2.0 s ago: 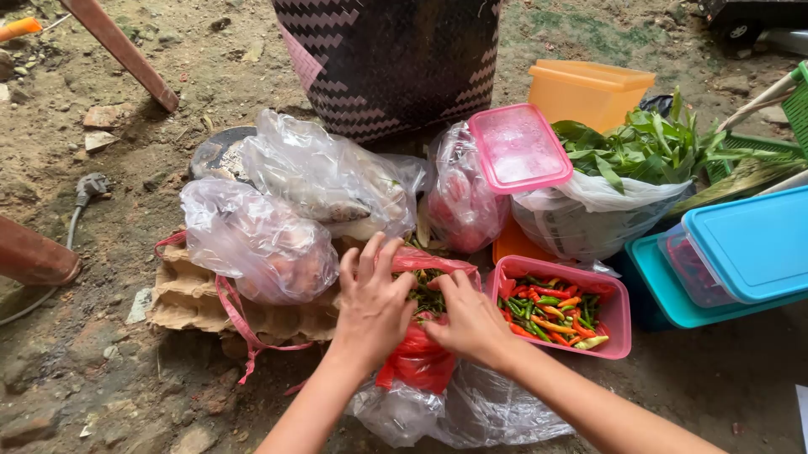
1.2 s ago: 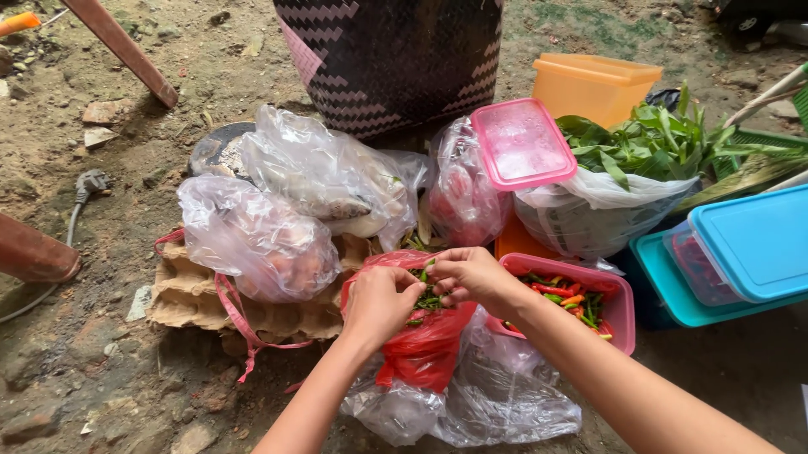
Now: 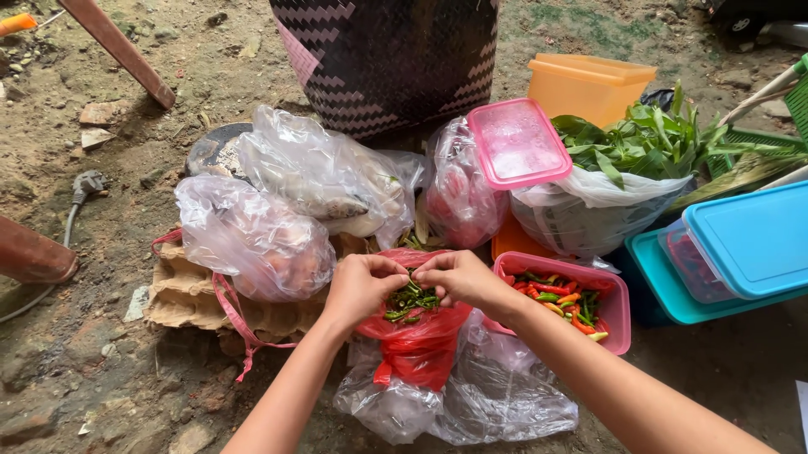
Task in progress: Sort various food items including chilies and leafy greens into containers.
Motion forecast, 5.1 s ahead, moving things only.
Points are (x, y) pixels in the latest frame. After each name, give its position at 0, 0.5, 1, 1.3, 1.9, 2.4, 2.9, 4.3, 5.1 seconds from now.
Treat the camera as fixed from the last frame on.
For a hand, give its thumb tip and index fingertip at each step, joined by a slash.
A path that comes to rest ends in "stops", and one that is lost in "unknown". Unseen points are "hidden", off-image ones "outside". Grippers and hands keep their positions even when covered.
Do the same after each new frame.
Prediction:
handful of green chilies: hidden hidden hidden (442, 290) (443, 293) (443, 295) (442, 314) (438, 279) hidden
left hand: (404, 279)/(401, 276) (400, 275)/(399, 271) (400, 279)/(396, 283) (402, 326)/(398, 318) (406, 284)/(400, 282) (388, 298)/(391, 297) (399, 315)/(397, 310) (407, 256)/(405, 255) (415, 268)/(410, 266)
right hand: (419, 275)/(420, 281) (415, 282)/(415, 277) (415, 288)/(424, 289) (430, 276)/(420, 284) (411, 275)/(416, 282) (426, 281)/(422, 289) (423, 304)/(420, 312) (423, 258)/(414, 262) (426, 275)/(428, 278)

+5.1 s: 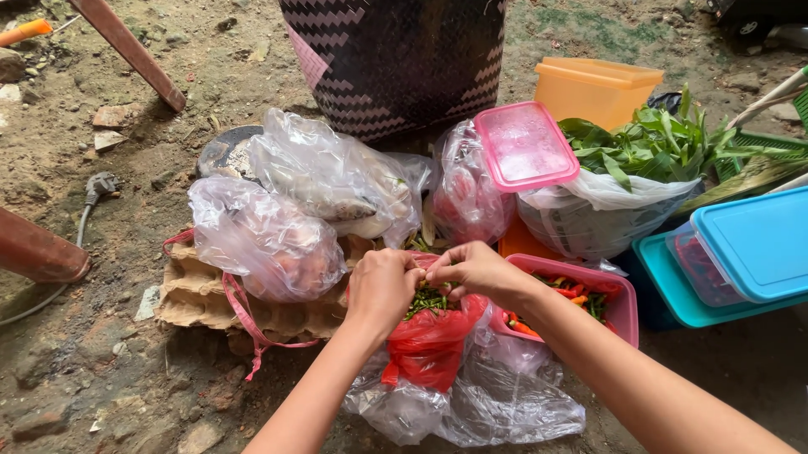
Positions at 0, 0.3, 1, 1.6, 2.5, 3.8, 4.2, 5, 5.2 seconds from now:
left hand: (420, 270)/(415, 267) (422, 265)/(415, 269) (440, 310)/(425, 294) (425, 294)/(422, 287) (424, 282)/(428, 281) (414, 289)/(406, 286) (414, 244)/(406, 243) (395, 267)/(391, 261) (417, 255)/(406, 262)
right hand: (431, 277)/(433, 279) (429, 269)/(437, 264) (536, 272)/(540, 271) (428, 275)/(431, 279) (440, 264)/(433, 271) (413, 280)/(413, 282) (420, 251)/(421, 249) (411, 276)/(416, 291) (423, 284)/(421, 289)

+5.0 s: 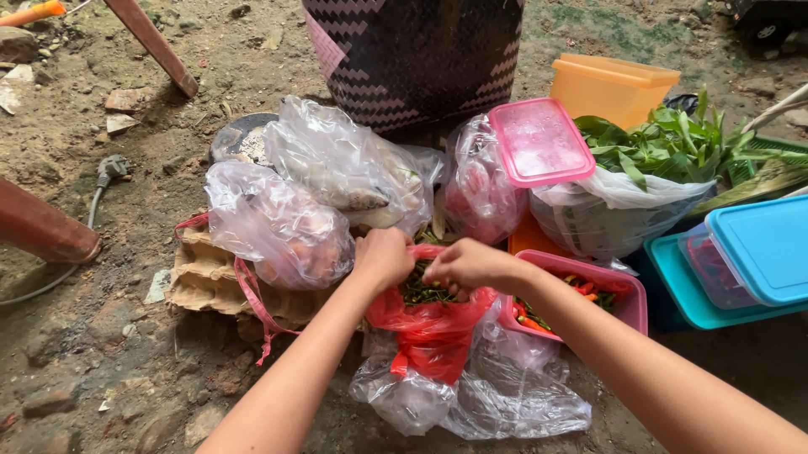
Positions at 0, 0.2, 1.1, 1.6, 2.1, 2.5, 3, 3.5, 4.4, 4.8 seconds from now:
red plastic bag of green chilies: (432, 315) (433, 310) (438, 299) stops
handful of green chilies: hidden hidden hidden hidden hidden hidden (476, 244) (479, 249) (484, 258) (480, 256)
left hand: (413, 256)/(409, 250) (436, 244)/(424, 251) (430, 252)/(429, 223) (435, 263)/(432, 265) (444, 241)/(437, 241) (439, 234)/(432, 238) (420, 268)/(424, 267) (441, 264)/(437, 256) (428, 265)/(449, 259) (447, 275)/(442, 264)
right hand: (430, 265)/(434, 280) (441, 274)/(438, 278) (453, 269)/(456, 253) (469, 274)/(467, 265) (447, 245)/(448, 236) (449, 243)/(444, 245) (467, 224)/(457, 226) (448, 253)/(453, 258) (472, 244)/(459, 240) (463, 253)/(461, 260)

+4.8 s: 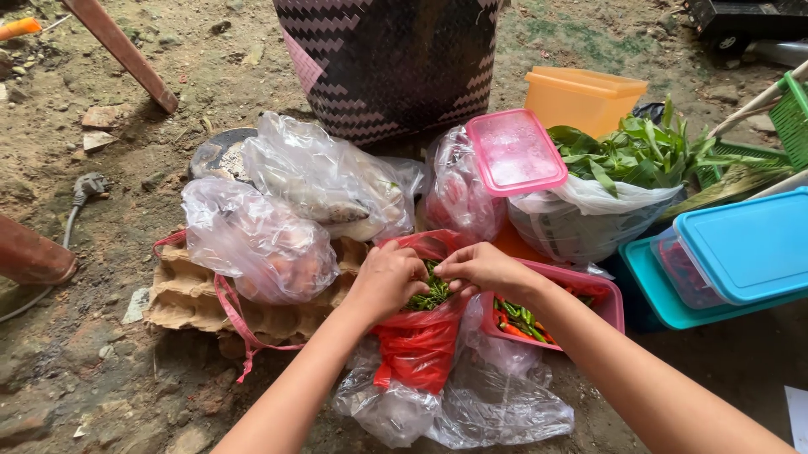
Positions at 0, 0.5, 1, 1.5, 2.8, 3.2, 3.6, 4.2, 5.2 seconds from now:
handful of green chilies: (457, 270) (452, 268) (460, 270) hidden (528, 306) hidden hidden hidden hidden
left hand: (426, 290)/(420, 279) (423, 256)/(408, 260) (422, 287)/(423, 286) (421, 260)/(416, 263) (414, 250)/(414, 250) (412, 289)/(409, 282) (437, 273)/(430, 268) (413, 240)/(411, 244) (401, 276)/(407, 275)
right hand: (442, 267)/(440, 274) (433, 248)/(430, 254) (463, 245)/(445, 253) (431, 273)/(432, 274) (513, 254)/(511, 253) (568, 289)/(556, 283) (434, 265)/(436, 271) (421, 251)/(422, 253) (421, 280)/(419, 274)

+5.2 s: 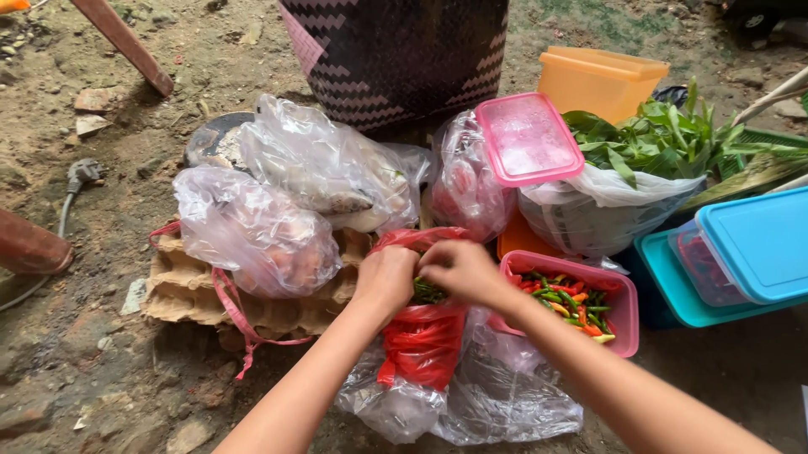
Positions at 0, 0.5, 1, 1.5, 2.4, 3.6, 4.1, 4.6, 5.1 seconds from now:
handful of green chilies: hidden hidden hidden (455, 268) (476, 252) (458, 267) hidden hidden hidden
left hand: (407, 272)/(412, 270) (418, 275)/(418, 271) (430, 256)/(426, 255) (429, 243)/(430, 246) (414, 271)/(409, 266) (396, 271)/(399, 270) (406, 276)/(402, 269) (388, 281)/(391, 279) (423, 286)/(415, 273)
right hand: (427, 276)/(425, 269) (451, 250)/(445, 248) (442, 261)/(442, 253) (451, 244)/(438, 252) (479, 230)/(467, 238) (452, 249)/(434, 253) (433, 265)/(435, 273) (436, 268)/(428, 271) (421, 271)/(420, 269)

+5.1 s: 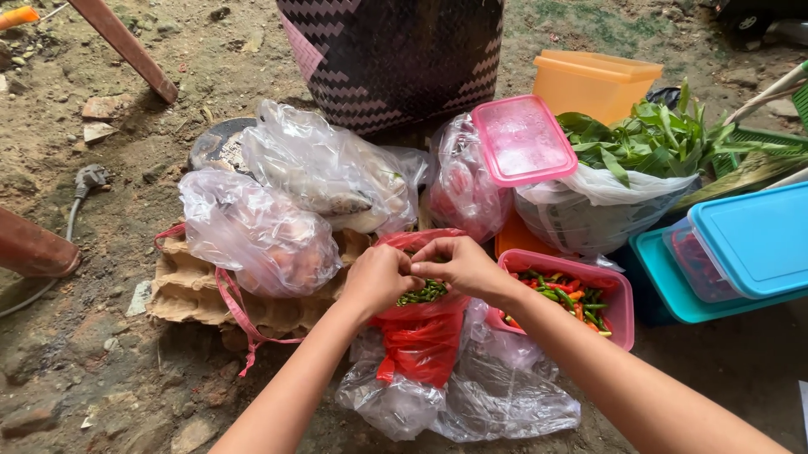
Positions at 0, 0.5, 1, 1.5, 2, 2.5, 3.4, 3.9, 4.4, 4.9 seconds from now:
left hand: (419, 286)/(412, 273) (423, 270)/(420, 268) (432, 262)/(434, 257) (418, 240)/(414, 241) (416, 247)/(415, 250) (418, 256)/(405, 261) (413, 279)/(410, 275) (407, 266)/(408, 270) (411, 251)/(408, 257) (406, 275)/(406, 264)
right hand: (417, 270)/(416, 269) (429, 251)/(430, 257) (444, 241)/(433, 248) (424, 233)/(422, 236) (446, 244)/(438, 257) (424, 261)/(434, 267) (481, 244)/(478, 251) (421, 254)/(420, 259) (419, 260)/(428, 243) (427, 250)/(433, 242)

